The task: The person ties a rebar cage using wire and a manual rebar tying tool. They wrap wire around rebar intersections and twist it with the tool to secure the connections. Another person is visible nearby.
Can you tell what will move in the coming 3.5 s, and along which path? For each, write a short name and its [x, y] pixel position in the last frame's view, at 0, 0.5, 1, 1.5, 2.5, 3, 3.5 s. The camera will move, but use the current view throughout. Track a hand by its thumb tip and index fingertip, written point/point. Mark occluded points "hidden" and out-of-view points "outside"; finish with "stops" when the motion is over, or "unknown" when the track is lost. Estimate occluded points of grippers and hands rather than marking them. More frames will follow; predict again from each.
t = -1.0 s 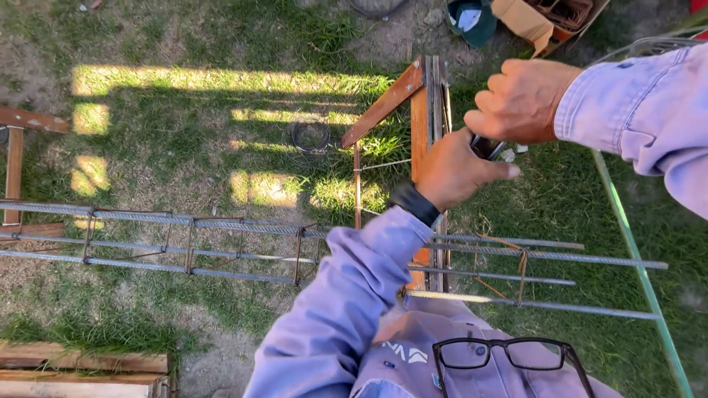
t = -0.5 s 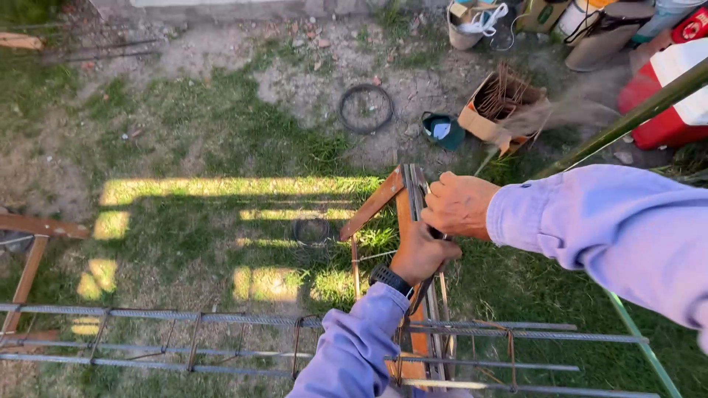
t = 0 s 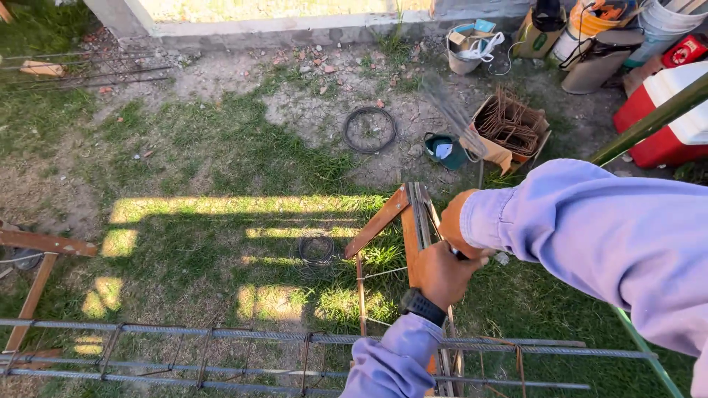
long-handled metal tying pliers: [457, 253] [444, 291] [455, 252] outside [630, 365] outside [587, 268]
left hand: [485, 251]/[460, 259] [494, 287]/[487, 271] [494, 271]/[467, 244] [620, 380]/[612, 396] outside outside outside
right hand: [460, 238]/[457, 231] [474, 247]/[476, 242] [472, 257]/[481, 232] outside/[672, 264] [677, 342]/[643, 322] outside [623, 252]/[602, 234]

